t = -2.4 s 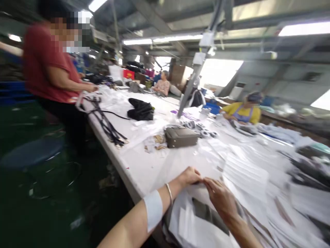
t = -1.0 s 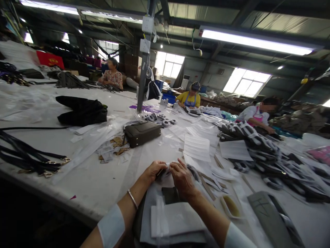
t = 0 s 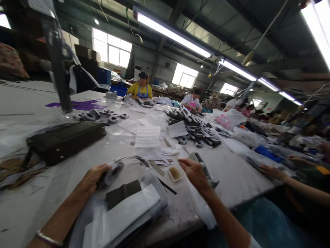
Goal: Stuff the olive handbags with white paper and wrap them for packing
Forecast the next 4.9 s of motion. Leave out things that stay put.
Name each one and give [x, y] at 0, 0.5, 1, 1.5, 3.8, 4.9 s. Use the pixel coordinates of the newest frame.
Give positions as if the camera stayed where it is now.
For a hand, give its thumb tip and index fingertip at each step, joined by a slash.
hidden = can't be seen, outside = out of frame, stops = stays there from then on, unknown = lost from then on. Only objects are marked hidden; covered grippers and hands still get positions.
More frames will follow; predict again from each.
olive handbag wrapped in white foam sheet: [123, 203] [140, 203] [141, 207] [74, 241] [28, 239] [52, 212]
right hand: [180, 164]/[177, 162] [212, 176]/[211, 179] [219, 185]/[217, 187] [186, 183]/[185, 182] [109, 178]/[108, 171] [127, 159]/[122, 162]

